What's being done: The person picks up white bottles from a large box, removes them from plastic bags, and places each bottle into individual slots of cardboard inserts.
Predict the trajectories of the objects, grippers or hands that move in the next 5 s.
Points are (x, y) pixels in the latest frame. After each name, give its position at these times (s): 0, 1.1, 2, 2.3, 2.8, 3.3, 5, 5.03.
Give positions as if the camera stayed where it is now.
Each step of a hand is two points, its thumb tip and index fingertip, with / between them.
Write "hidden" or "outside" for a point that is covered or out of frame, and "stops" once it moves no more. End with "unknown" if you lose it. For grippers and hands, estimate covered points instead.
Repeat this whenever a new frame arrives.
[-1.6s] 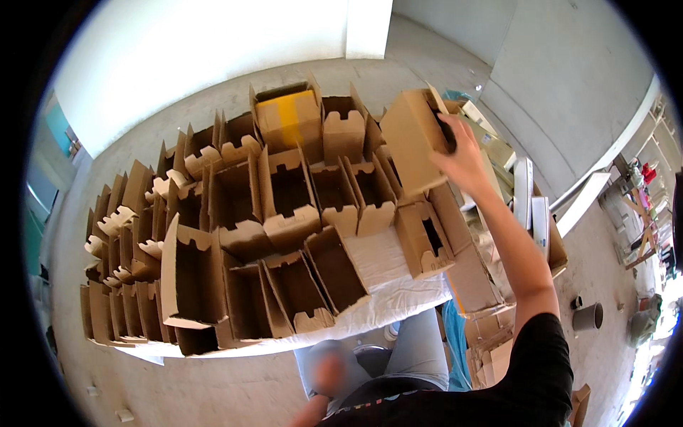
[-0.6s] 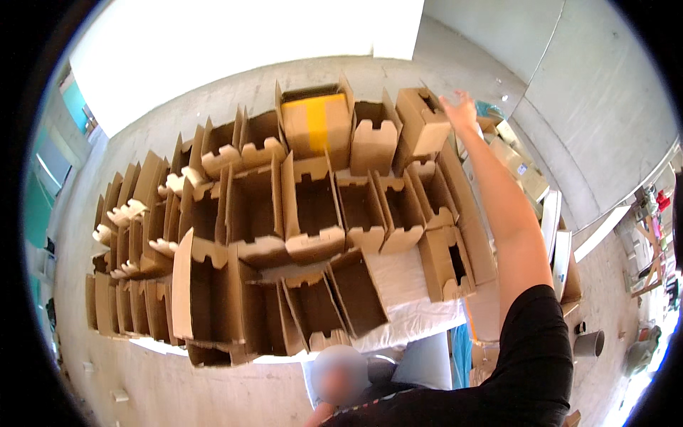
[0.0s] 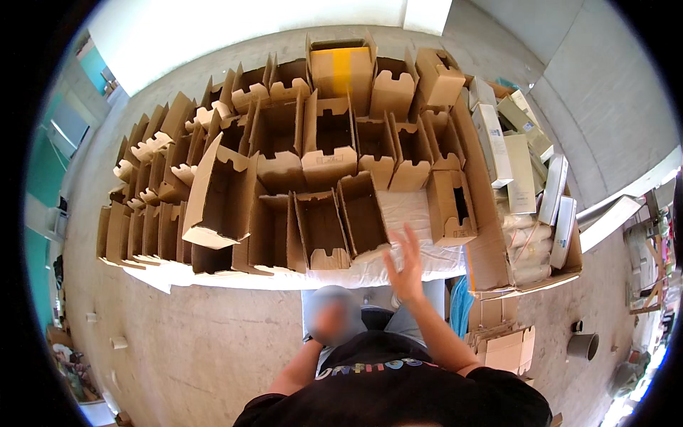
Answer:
small brown cardboard box: (363, 216) (363, 222) (401, 234) (400, 236) (401, 236) (399, 238) (389, 238) (388, 238)
left hand: (342, 317)/(342, 304) (343, 313)/(343, 305) (346, 313)/(347, 304) (377, 309)/(378, 291) (400, 289)/(391, 262) (386, 282)/(367, 262) (388, 283)/(357, 250) (388, 283)/(357, 250)
right hand: (387, 252)/(394, 229) (373, 253)/(380, 234) (404, 264)/(419, 243) (403, 267)/(418, 246) (404, 268)/(419, 245) (413, 277)/(426, 251) (400, 284)/(421, 252) (401, 283)/(420, 252)

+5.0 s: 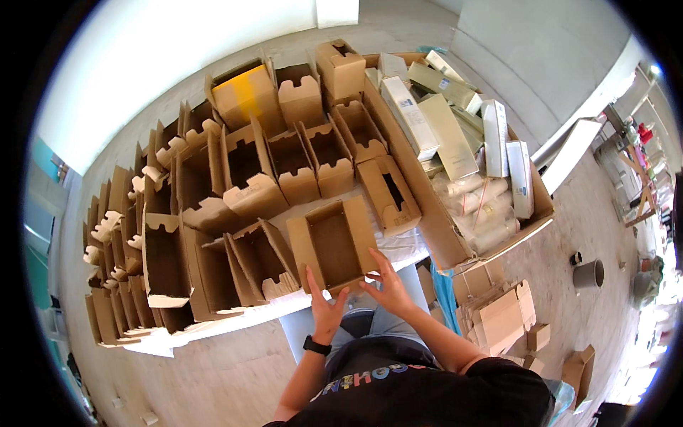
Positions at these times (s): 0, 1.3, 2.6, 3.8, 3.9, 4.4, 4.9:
small brown cardboard box: (333, 246) (326, 247) (325, 245) (324, 244) (322, 247) stops
white product carton with swirl logo: (520, 179) (520, 179) (513, 169) (520, 158) (518, 156) (508, 160) (509, 156)
pale green-gold product carton: (448, 136) (423, 103) (426, 108) stops
left hand: (348, 289)/(307, 267) (343, 288)/(304, 266) (338, 288)/(300, 263) (337, 289)/(301, 264) (336, 289)/(298, 265) (334, 288)/(300, 262) (331, 286)/(296, 262)
right hand: (362, 285)/(371, 249) (433, 142)/(447, 111) (500, 204)/(528, 187) (504, 191)/(534, 167) (502, 186)/(534, 166) (499, 183)/(517, 168) (491, 192)/(514, 165)

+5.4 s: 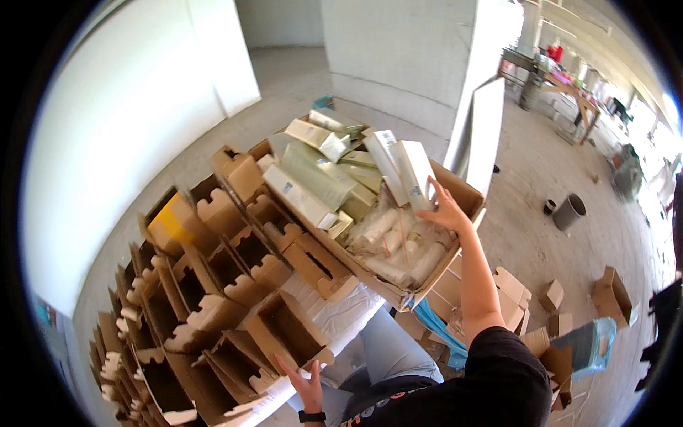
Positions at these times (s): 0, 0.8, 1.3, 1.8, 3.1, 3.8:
white product carton with swirl logo: (415, 174) (388, 135) (362, 129) (344, 139) (339, 142) (335, 145)
right hand: (418, 216)/(431, 176) (397, 179)/(406, 146) (363, 163)/(377, 135) (351, 180)/(352, 153) (354, 172)/(359, 141) (361, 174)/(354, 149)

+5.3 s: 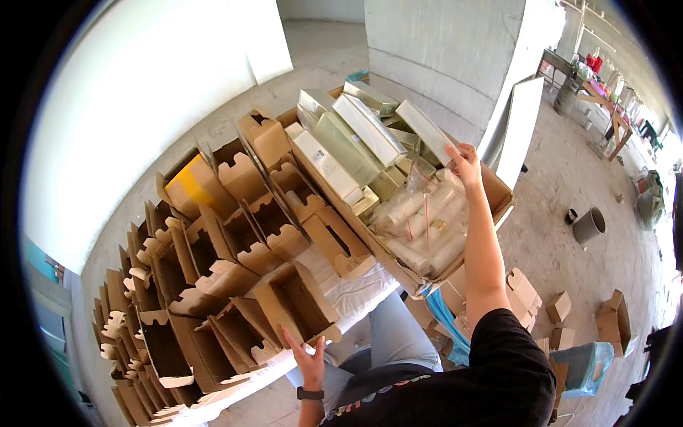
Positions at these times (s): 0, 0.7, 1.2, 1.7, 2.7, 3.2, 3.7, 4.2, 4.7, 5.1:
long white product carton: (427, 131) (409, 126) (401, 125) stops
white bottle in clear plastic bag: (406, 208) (406, 208) (406, 208) (406, 208) (406, 208) (406, 208) (413, 202) (415, 197) (420, 197) (429, 178)
right hand: (445, 149)/(457, 146) (427, 151)/(444, 138) (426, 159)/(429, 138) (472, 148)/(473, 145) (429, 197)/(437, 198) (430, 186)/(427, 180) (437, 173)/(440, 171) (440, 161)/(448, 171) (442, 158)/(448, 181) (452, 159)/(447, 157)

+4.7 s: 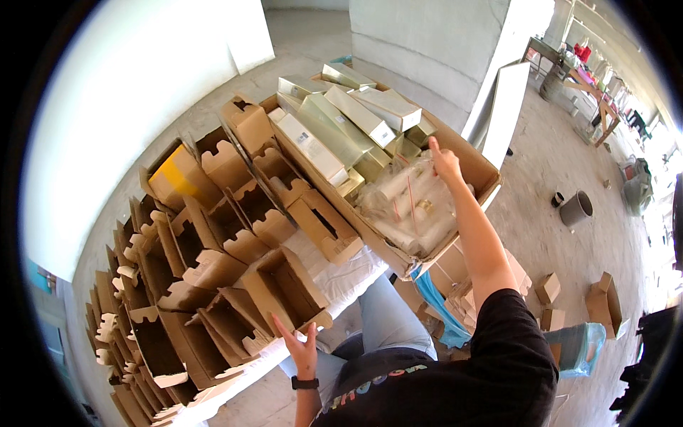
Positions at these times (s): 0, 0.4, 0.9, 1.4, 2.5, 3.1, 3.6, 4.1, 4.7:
white bottle in clear plastic bag: (407, 177) (416, 157) (455, 170) (436, 183) (452, 165) (375, 240) (293, 294) (298, 277) (291, 294)
right hand: (428, 140)/(434, 163) (438, 140)/(433, 139) (464, 142)/(453, 141) (439, 162)/(450, 160) (462, 160)/(451, 153) (398, 216)/(366, 226) (296, 283)/(288, 289) (297, 290)/(303, 265) (301, 263)/(292, 238)

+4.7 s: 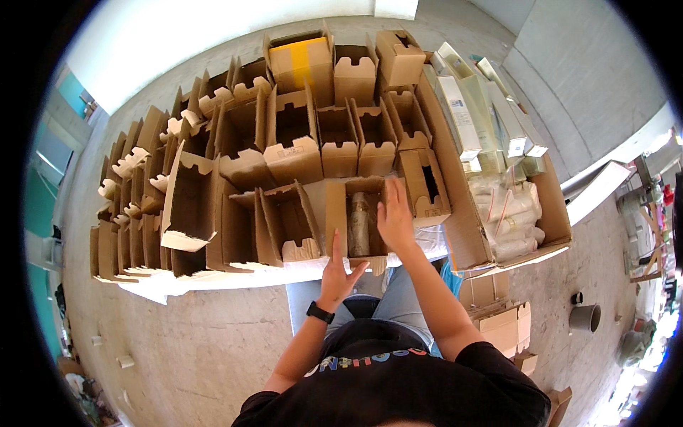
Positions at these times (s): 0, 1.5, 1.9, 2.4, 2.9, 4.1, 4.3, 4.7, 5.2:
left hand: (367, 264)/(333, 231) (335, 246)/(333, 238) (353, 245)/(346, 228) (354, 246)/(345, 228) (354, 246)/(345, 229) (355, 247)/(345, 231) (355, 248)/(345, 232) (354, 248)/(344, 232) (348, 247)/(343, 233)
right hand: (383, 204)/(391, 178) (375, 218)/(376, 196) (377, 219)/(377, 196) (380, 219)/(379, 199) (376, 300)/(369, 289) (373, 285)/(365, 263) (382, 291)/(385, 270) (371, 273)/(383, 245) (357, 262)/(367, 237)

